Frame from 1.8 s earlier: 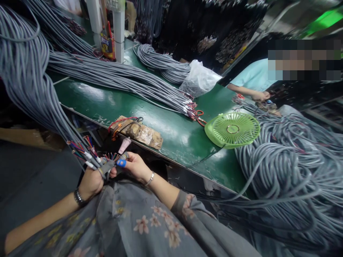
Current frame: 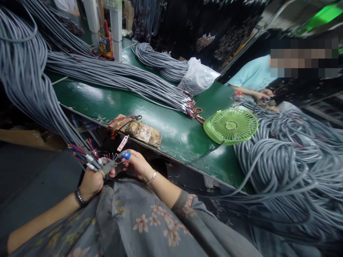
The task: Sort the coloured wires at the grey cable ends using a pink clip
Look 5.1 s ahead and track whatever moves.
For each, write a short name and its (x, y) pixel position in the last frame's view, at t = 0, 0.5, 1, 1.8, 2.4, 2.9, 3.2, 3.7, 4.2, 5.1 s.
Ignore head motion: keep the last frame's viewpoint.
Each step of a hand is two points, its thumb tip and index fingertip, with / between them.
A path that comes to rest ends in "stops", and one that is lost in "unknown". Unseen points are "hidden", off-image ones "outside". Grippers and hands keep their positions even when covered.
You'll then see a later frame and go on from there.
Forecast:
bundle of grey cables with coloured wire ends: (91, 160) (91, 159) (91, 159) (92, 148) (96, 149) (89, 155) (93, 155) (94, 155) (90, 156) (91, 158)
left hand: (120, 163)/(114, 168) (119, 164)/(113, 168) (119, 164)/(112, 166) (117, 157)/(112, 161) (121, 157)/(113, 164) (119, 163)/(112, 163) (122, 160)/(115, 159) (122, 160)/(115, 161) stops
right hand: (118, 154)/(122, 157) (124, 146)/(127, 152) (109, 159)/(117, 160) (122, 136)/(123, 147) (127, 129)/(118, 142) (123, 134)/(122, 143) (126, 133)/(121, 145) stops

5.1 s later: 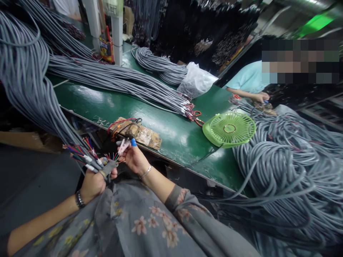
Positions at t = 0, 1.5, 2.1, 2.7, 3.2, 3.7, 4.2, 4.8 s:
bundle of grey cables with coloured wire ends: (91, 161) (100, 163) (97, 162) (92, 153) (94, 155) (100, 164) (91, 160) (100, 156)
left hand: (120, 162)/(113, 164) (123, 168)/(117, 173) (124, 167)/(116, 169) (120, 160)/(114, 160) (121, 161)/(115, 164) (124, 169)/(117, 176) (119, 163)/(112, 164) (126, 160)/(119, 161)
right hand: (128, 134)/(119, 146) (113, 159)/(120, 159) (121, 151)/(122, 157) (124, 136)/(120, 147) (127, 134)/(120, 146) (112, 162)/(118, 162) (125, 138)/(120, 150) (125, 132)/(119, 143)

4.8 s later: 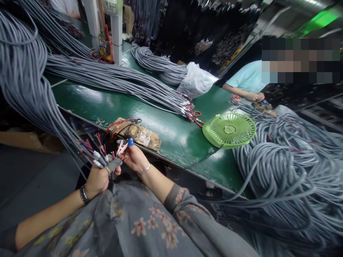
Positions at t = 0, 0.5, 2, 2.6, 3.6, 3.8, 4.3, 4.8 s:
bundle of grey cables with coloured wire ends: (99, 157) (92, 162) (90, 163) (91, 162) (92, 156) (93, 156) (88, 161) (90, 158)
left hand: (124, 161)/(118, 162) (120, 165)/(114, 166) (115, 164)/(110, 165) (117, 164)/(111, 166) (121, 159)/(116, 162) (121, 160)/(115, 162) (117, 164)/(113, 166) (117, 161)/(112, 162)
right hand: (124, 133)/(118, 144) (123, 152)/(119, 160) (114, 161)/(121, 162) (110, 157)/(119, 160) (125, 135)/(118, 145) (124, 134)/(120, 145) (125, 135)/(119, 146) (127, 138)/(119, 149)

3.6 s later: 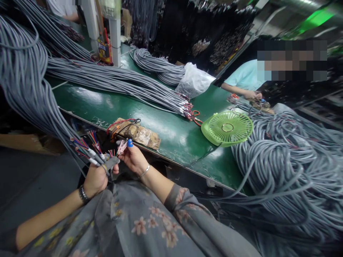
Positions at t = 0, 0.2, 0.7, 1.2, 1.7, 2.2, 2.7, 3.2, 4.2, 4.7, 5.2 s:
bundle of grey cables with coloured wire ends: (93, 155) (94, 155) (89, 161) (91, 157) (93, 157) (87, 163) (92, 164) (90, 160) (93, 167) (103, 164) (91, 159)
left hand: (122, 158)/(116, 161) (122, 159)/(115, 161) (118, 163)/(113, 165) (117, 160)/(113, 161) (120, 160)/(113, 164) (115, 165)/(110, 168) (119, 168)/(109, 172) (117, 162)/(115, 163) (118, 167)/(118, 165) (124, 171)/(116, 178) (120, 163)/(114, 167)
right hand: (125, 134)/(119, 145) (123, 134)/(120, 145) (125, 135)/(119, 145) (127, 137)/(119, 149) (124, 135)/(119, 145) (129, 139)/(125, 150) (110, 164)/(117, 163) (125, 155)/(126, 156) (115, 168)/(119, 169) (111, 163)/(119, 160) (114, 160)/(121, 162)

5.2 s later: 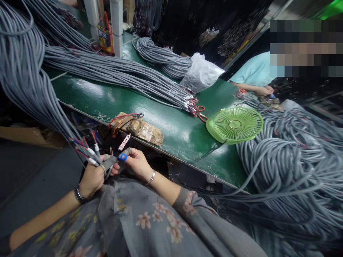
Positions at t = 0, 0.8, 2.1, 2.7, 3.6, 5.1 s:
bundle of grey cables with coloured wire ends: (92, 154) (99, 157) (94, 156) (88, 157) stops
left hand: (122, 159)/(115, 163) (123, 163)/(117, 171) (123, 160)/(115, 167) (117, 158)/(111, 162) stops
right hand: (116, 156)/(123, 158) (108, 159)/(116, 156) (114, 157)/(119, 156) (111, 160)/(120, 161) (112, 154)/(120, 155) (128, 134)/(126, 146)

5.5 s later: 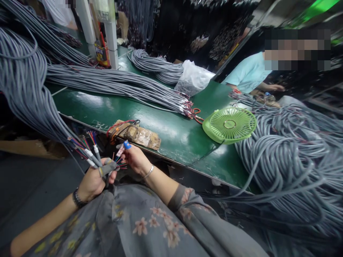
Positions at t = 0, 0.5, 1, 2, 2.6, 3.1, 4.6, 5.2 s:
bundle of grey cables with coloured wire ends: (91, 155) (97, 156) (90, 158) (88, 160) (89, 161) (89, 160) (92, 167) (92, 165)
right hand: (119, 139)/(120, 150) (122, 136)/(119, 149) (122, 138)/(118, 149) (124, 137)/(118, 148) (127, 135)/(119, 148) (123, 139)/(120, 149) (112, 162)/(120, 161) (111, 162)/(119, 163)

